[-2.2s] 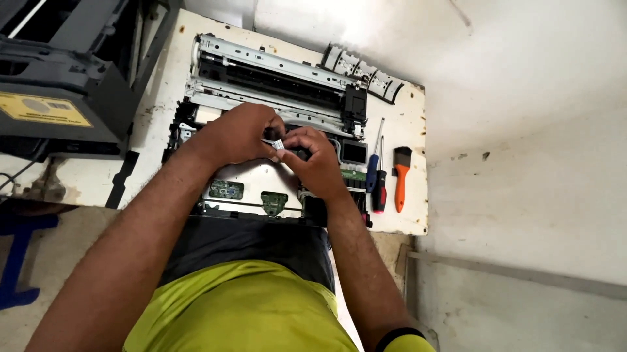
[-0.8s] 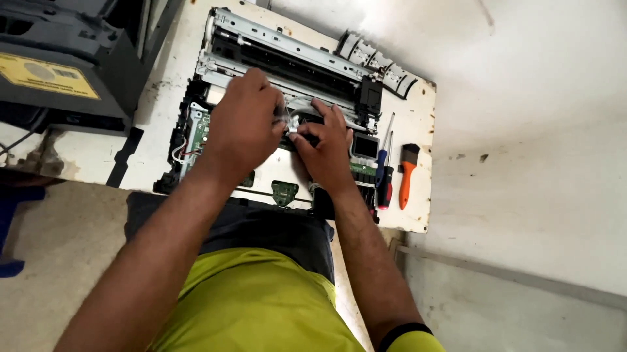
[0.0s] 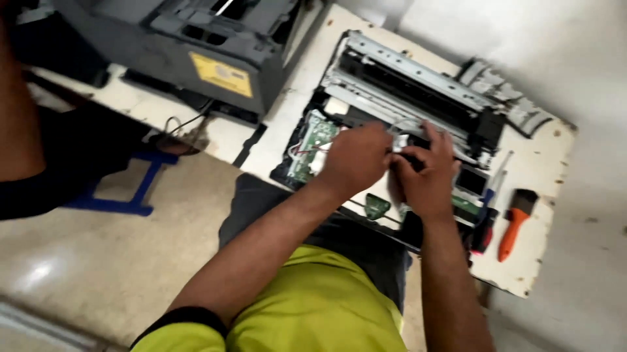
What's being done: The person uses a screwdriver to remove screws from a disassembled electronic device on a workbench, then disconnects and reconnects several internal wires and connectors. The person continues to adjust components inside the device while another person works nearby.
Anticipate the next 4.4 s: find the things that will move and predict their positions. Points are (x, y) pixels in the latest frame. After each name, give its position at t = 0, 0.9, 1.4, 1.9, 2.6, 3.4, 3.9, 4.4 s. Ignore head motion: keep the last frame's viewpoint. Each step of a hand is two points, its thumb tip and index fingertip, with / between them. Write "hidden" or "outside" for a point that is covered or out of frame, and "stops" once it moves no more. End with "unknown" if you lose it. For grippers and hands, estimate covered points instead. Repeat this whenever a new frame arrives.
left hand: (394, 155)/(384, 152) (390, 149)/(383, 147) (384, 147)/(391, 151) stops

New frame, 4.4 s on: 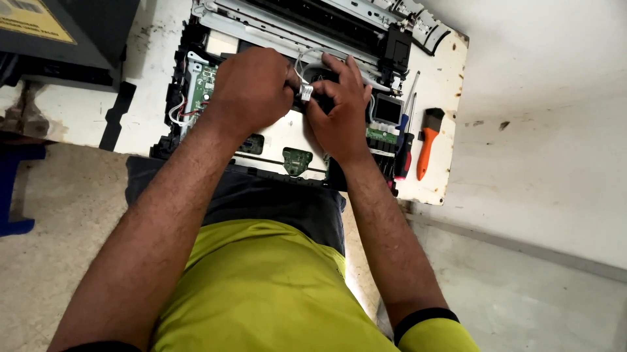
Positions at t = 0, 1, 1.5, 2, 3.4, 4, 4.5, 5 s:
left hand: (285, 89)/(298, 93) (284, 88)/(297, 92) (308, 107)/(290, 95) (310, 73)/(283, 92) (301, 83)/(290, 93) (296, 93)/(286, 102) (290, 91)/(286, 102) (289, 92)/(283, 96)

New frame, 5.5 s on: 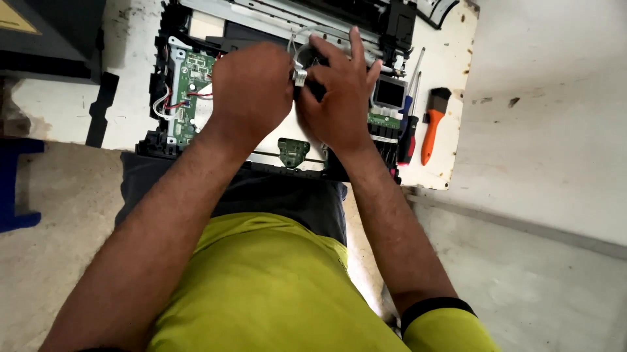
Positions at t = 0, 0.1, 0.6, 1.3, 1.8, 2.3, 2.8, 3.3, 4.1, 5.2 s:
left hand: (278, 76)/(276, 86) (280, 74)/(275, 84) (286, 74)/(280, 86) (140, 136)/(133, 110) (247, 125)/(251, 104) (296, 101)/(291, 95) (294, 96)/(287, 92) (296, 92)/(289, 92) (288, 83)/(283, 85) (133, 142)/(138, 135)
right hand: (306, 86)/(310, 94) (306, 85)/(307, 91) (303, 86)/(305, 91) (347, 107)/(352, 99) (324, 115)/(333, 100) (313, 107)/(317, 98) (308, 93)/(308, 90) (308, 96)/(306, 93) (303, 91)/(306, 86) (304, 91)/(307, 96)

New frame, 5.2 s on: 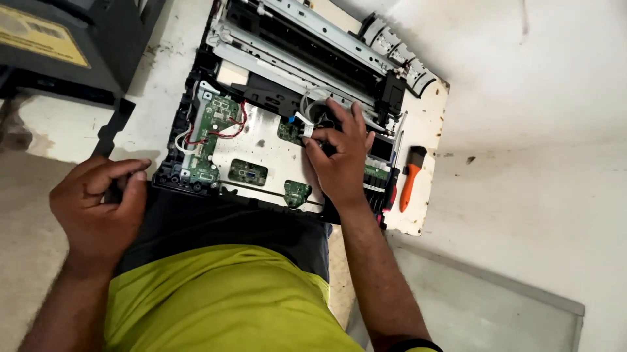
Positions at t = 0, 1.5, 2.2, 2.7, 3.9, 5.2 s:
left hand: (137, 168)/(144, 162) (246, 171)/(255, 160) (228, 183)/(234, 169) (232, 173)/(243, 168) (139, 135)/(144, 122) (134, 139)/(141, 129)
right hand: (307, 139)/(309, 143) (304, 137)/(307, 144) (305, 137)/(308, 143) (305, 135)/(305, 137) (297, 143)/(302, 113) (329, 131)/(329, 124)

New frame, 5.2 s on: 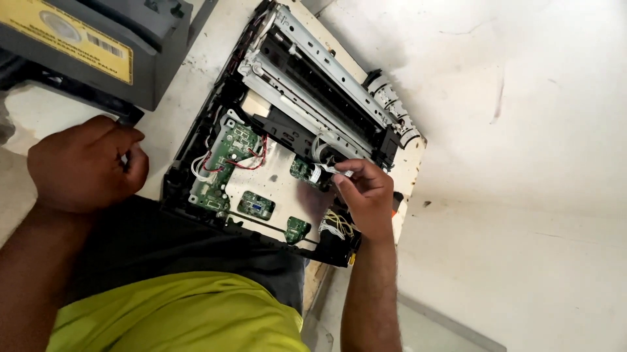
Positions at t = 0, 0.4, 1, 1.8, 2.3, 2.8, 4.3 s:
white ribbon cable with blue tip: (326, 169) (328, 171) (314, 173) (307, 175) (307, 172) (308, 171) (285, 161)
left hand: (127, 147)/(138, 137) (126, 146)/(136, 139) (125, 144)/(137, 133) (127, 143)/(139, 135) (129, 143)/(140, 135) (129, 144)/(138, 138) (152, 220)/(160, 160)
right hand: (336, 176)/(337, 169) (341, 179)/(339, 169) (325, 171)/(318, 167) (311, 177)/(311, 175) (316, 171)/(308, 166) (315, 173)/(306, 169) (372, 255)/(382, 238)

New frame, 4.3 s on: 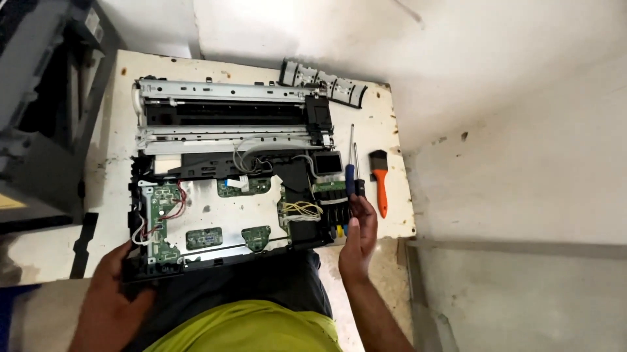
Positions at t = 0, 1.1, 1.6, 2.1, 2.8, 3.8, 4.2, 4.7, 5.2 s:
white ribbon cable with blue tip: (238, 183) (250, 174) (247, 172) (251, 174) (245, 179) (252, 177) (257, 180) (272, 182) (270, 184)
left hand: (149, 288)/(130, 240) (237, 183)/(234, 176) (234, 178)/(235, 175) (232, 173)/(236, 170) (227, 172)/(220, 181) (187, 187)/(186, 182) (100, 245)/(101, 236) (108, 241)/(113, 230) (105, 240)/(109, 228)
right hand: (356, 219)/(360, 198) (239, 200)/(241, 191) (236, 184)/(237, 183) (241, 182)/(240, 184) (227, 177)/(224, 175) (239, 173)/(240, 185) (239, 183)/(238, 193) (250, 183)/(249, 192) (251, 182)/(250, 190)

